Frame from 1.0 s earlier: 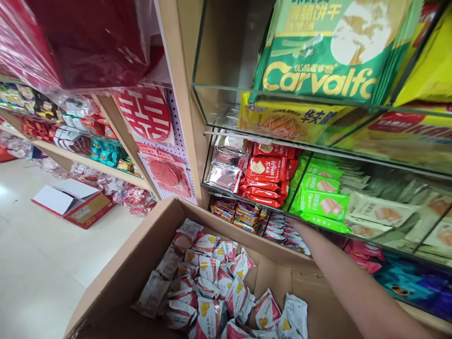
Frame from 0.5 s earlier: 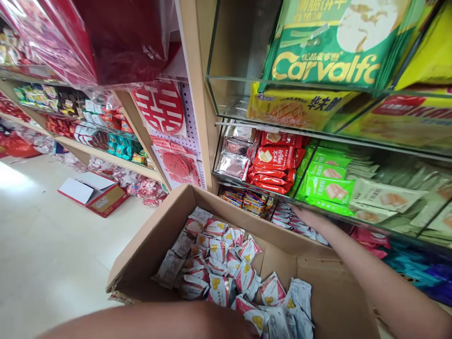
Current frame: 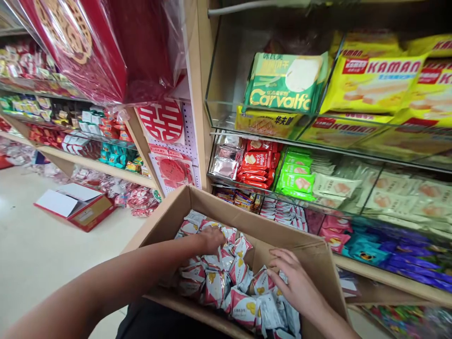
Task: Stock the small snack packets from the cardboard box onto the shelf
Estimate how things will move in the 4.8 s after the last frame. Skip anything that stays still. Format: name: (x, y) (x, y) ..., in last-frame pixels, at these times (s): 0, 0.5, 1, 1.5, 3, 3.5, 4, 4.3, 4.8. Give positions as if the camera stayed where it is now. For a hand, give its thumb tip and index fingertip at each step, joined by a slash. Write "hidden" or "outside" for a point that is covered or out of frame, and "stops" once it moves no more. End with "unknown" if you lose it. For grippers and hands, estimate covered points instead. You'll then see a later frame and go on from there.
white and pink snack packet: hidden (251, 235) (249, 235) (245, 241) (282, 212) hidden hidden hidden hidden
left hand: (227, 253)/(224, 247) (248, 220)/(244, 229) (241, 217)/(237, 228) (251, 226)/(245, 229) (226, 217)/(229, 200) (226, 219)/(230, 197) (224, 220)/(232, 198) (226, 222)/(232, 199) (233, 217)/(240, 200)
right hand: (270, 271)/(268, 272) (264, 220)/(254, 229) (259, 227)/(248, 228) (243, 244)/(245, 235) (278, 211)/(282, 210) unknown

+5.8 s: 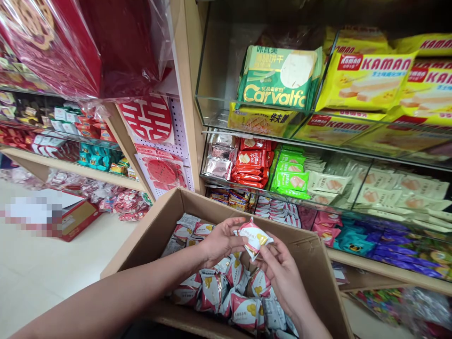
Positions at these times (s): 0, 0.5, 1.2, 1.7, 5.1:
white and pink snack packet: (253, 238) (251, 252) (253, 253) (251, 254) hidden
left hand: (253, 241)/(247, 222) (247, 232)/(244, 244) (245, 232)/(240, 244) (244, 232)/(241, 244) (223, 236)/(230, 210)
right hand: (265, 248)/(266, 230) (265, 242)/(258, 243) (267, 245)/(262, 245) (265, 248)/(262, 246) unknown

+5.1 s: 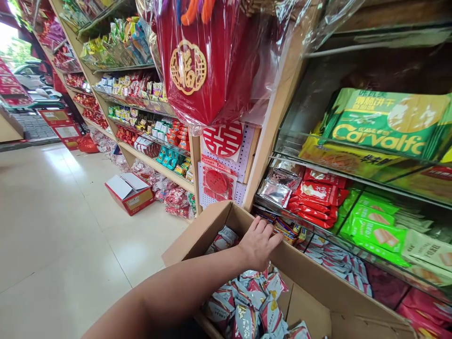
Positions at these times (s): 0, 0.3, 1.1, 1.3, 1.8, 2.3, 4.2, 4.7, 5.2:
left hand: (271, 261)/(283, 236) (288, 252)/(295, 238) (299, 264)/(292, 268) (300, 273)/(291, 278) (305, 260)/(295, 273) (308, 272)/(300, 256) (271, 251)/(284, 226) (271, 255)/(283, 228) (270, 255)/(283, 229)

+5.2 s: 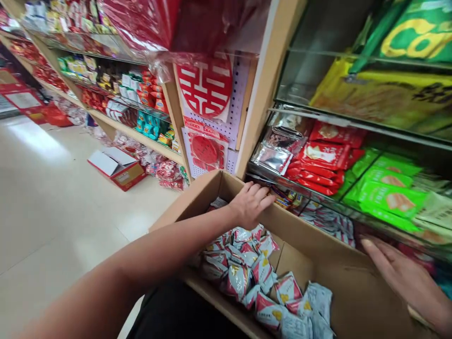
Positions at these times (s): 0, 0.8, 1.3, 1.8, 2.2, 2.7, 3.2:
white and pink snack packet: hidden (291, 257) (294, 240) (293, 246) (294, 250) (291, 265) (290, 258)
left hand: (259, 223)/(275, 197) (302, 256)/(306, 236) (305, 231)/(284, 226) (292, 223)/(284, 232) (289, 216)/(279, 228) (309, 250)/(297, 242) (308, 254)/(296, 247)
right hand: (361, 248)/(357, 244) (288, 260)/(293, 253) (302, 241)/(300, 230) (318, 237)/(301, 241) (327, 245)/(309, 246) (313, 245)/(306, 255) (314, 247)/(301, 244)

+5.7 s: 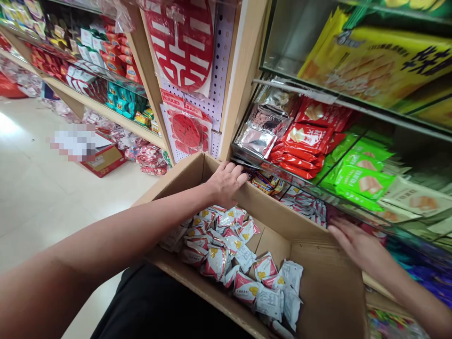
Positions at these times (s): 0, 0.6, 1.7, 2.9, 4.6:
white and pink snack packet: (247, 231) (246, 232) (279, 224) (345, 225) hidden
left hand: (238, 203)/(246, 178) (235, 204)/(241, 179) (273, 196)/(265, 207) (256, 210)/(264, 193) (242, 219)/(265, 191)
right hand: (325, 238)/(321, 230) (252, 223)/(255, 230) (305, 217)/(286, 217) (346, 227)/(347, 221) unknown

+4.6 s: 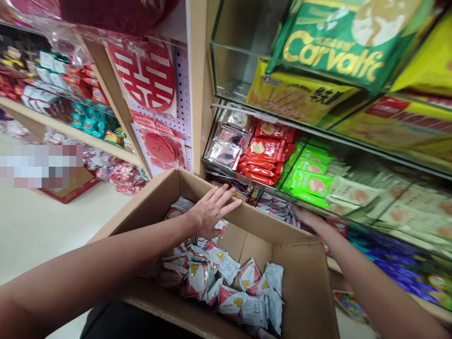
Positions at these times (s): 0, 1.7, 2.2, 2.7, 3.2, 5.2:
left hand: (221, 233)/(240, 202) (266, 233)/(254, 237) (263, 225)/(247, 240) (260, 221)/(250, 243) (279, 267)/(266, 211) (223, 225)/(230, 192)

